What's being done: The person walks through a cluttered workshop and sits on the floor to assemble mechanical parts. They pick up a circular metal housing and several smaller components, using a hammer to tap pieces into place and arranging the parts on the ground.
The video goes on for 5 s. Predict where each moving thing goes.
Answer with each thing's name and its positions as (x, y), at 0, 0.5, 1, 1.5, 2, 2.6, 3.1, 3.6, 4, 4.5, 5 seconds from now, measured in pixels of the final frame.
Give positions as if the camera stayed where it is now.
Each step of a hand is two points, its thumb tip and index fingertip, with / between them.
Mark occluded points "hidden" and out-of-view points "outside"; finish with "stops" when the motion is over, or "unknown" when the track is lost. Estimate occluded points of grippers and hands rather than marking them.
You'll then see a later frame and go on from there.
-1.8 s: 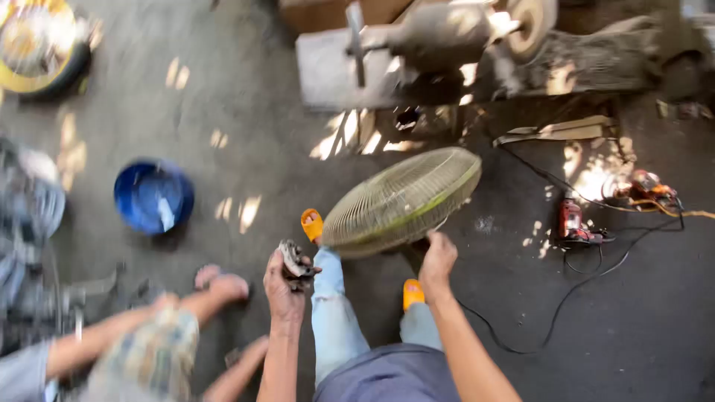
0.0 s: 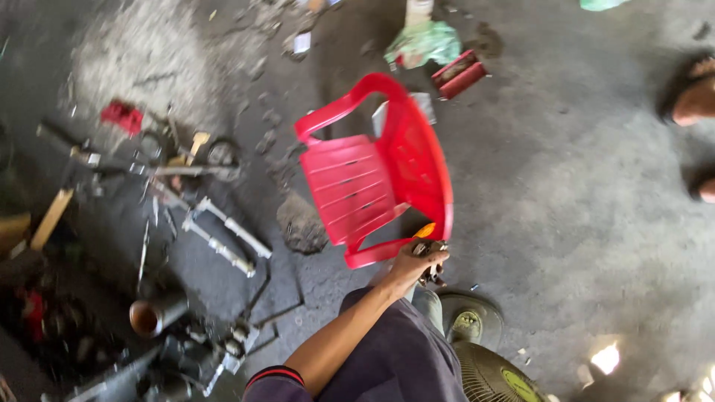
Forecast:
red plastic armchair: (382, 173) (270, 186) (146, 157) hidden hidden hidden hidden hidden hidden hidden hidden
bunch of curved metal clutch shoes: (431, 260) (321, 246) (113, 180) (43, 40) outside outside outside outside outside outside outside
left hand: (450, 257)/(439, 251) (319, 236)/(327, 226) (96, 172)/(135, 180) (12, 46)/(32, 45) outside outside outside outside outside outside outside

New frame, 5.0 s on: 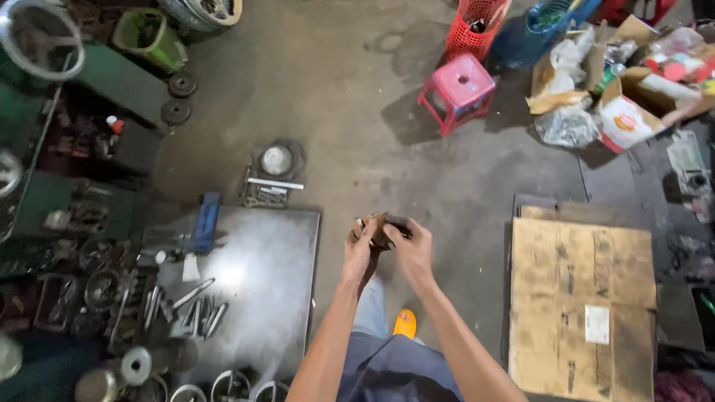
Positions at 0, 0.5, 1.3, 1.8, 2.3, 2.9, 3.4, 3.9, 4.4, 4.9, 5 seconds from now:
bunch of curved metal clutch shoes: (378, 230) (377, 12) outside outside outside outside outside outside outside outside outside
left hand: (377, 213)/(374, 220) (383, 2)/(377, 8) outside outside outside outside outside outside outside outside outside
right hand: (388, 226)/(392, 222) outside outside outside outside outside outside outside outside outside outside

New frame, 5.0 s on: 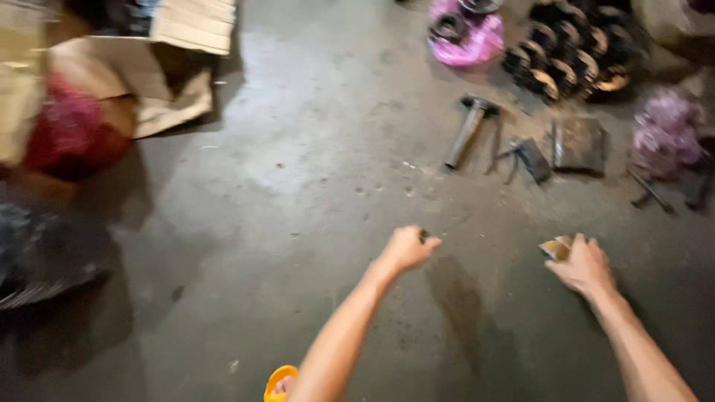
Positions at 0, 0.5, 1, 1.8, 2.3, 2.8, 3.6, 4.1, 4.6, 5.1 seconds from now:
bunch of curved metal clutch shoes: (557, 248) (529, 236) stops
left hand: (435, 244)/(423, 248) (323, 210)/(321, 210) (293, 212)/(295, 202) outside outside outside outside outside outside outside
right hand: (550, 264)/(575, 239) (506, 227)/(508, 204) (372, 256)/(370, 234) (443, 117)/(464, 126) outside outside outside outside outside outside

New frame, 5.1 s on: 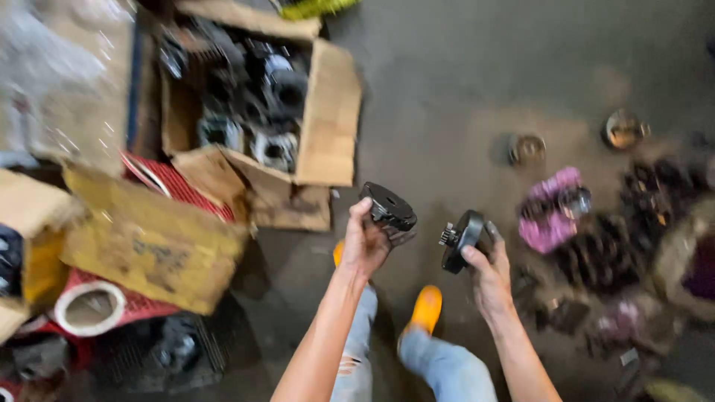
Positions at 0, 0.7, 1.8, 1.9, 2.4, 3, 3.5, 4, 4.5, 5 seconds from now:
bunch of curved metal clutch shoes: hidden (525, 369) (525, 369) (525, 369) (525, 369) (525, 369) (525, 363) (530, 356) (525, 349) (525, 330)
round metal clutch drum with gear: (463, 241) outside (398, 274) stops
black round clutch plate: (389, 207) outside (416, 337) (426, 333) (456, 290) stops
left hand: (368, 197)/(384, 200) outside (418, 358)/(417, 329) (426, 354)/(428, 323) (457, 330)/(451, 309) (434, 356)/(437, 344) (427, 328)/(429, 315) (441, 325)/(448, 319) (430, 320)/(434, 313) (440, 309)/(443, 302)
right hand: (463, 245)/(489, 217) outside (463, 331)/(472, 317) (476, 350)/(483, 334) (504, 396)/(511, 381) (520, 371)/(523, 364) (503, 363)/(512, 358) (516, 357)/(531, 358) (513, 355)/(535, 344) (512, 337)/(532, 322)

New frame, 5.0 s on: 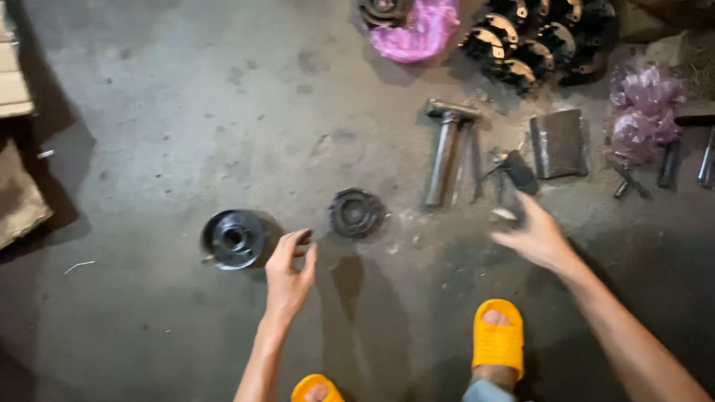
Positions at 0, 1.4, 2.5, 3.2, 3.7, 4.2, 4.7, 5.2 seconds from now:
bunch of curved metal clutch shoes: (508, 214) (361, 153) stops
black round clutch plate: (354, 213) (354, 213) (352, 223) (361, 224) stops
dark-handled blade tool: (517, 172) (466, 248) (388, 209) (395, 174) (392, 170) (389, 223) (409, 227) (412, 218)
left hand: (314, 253)/(309, 233) (341, 247)/(323, 226) (364, 244)/(329, 217) (350, 210)/(343, 208) (347, 213)/(341, 211) (347, 210)/(341, 209) (338, 206)/(336, 205) (361, 256)/(368, 197)
right hand: (497, 241)/(513, 198) (468, 238)/(462, 217) (361, 214)/(361, 210) (380, 207)/(368, 202) (374, 205)/(368, 203) (369, 210)/(369, 208) (398, 233)/(403, 235) (400, 222)/(405, 220)

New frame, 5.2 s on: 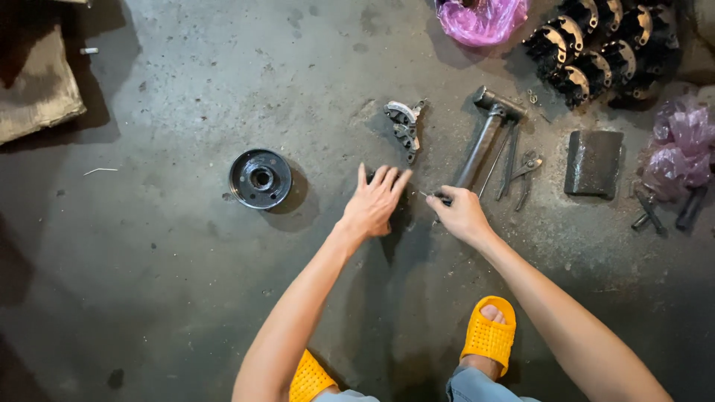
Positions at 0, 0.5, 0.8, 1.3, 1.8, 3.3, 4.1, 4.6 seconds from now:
black round clutch plate: (385, 199) (370, 194) (371, 196) (376, 195) (373, 197) (373, 192) (368, 198) (376, 200)
dark-handled blade tool: (442, 200) (421, 185) (416, 184) (417, 180) (431, 162) (420, 191) (416, 187) (429, 158)
left hand: (381, 227)/(403, 170) (380, 212)/(347, 179) (370, 199)/(349, 176) (370, 181)/(364, 176) (371, 182)/(365, 177) (384, 213)/(360, 161) (379, 223)/(346, 182) (373, 185)/(362, 179)
right hand: (429, 201)/(433, 201) (392, 187)/(390, 178) (388, 186)/(384, 177) (388, 187)/(384, 178) (401, 191)/(388, 179) (412, 193)/(417, 192) (388, 187)/(390, 184) (400, 185)/(392, 180)

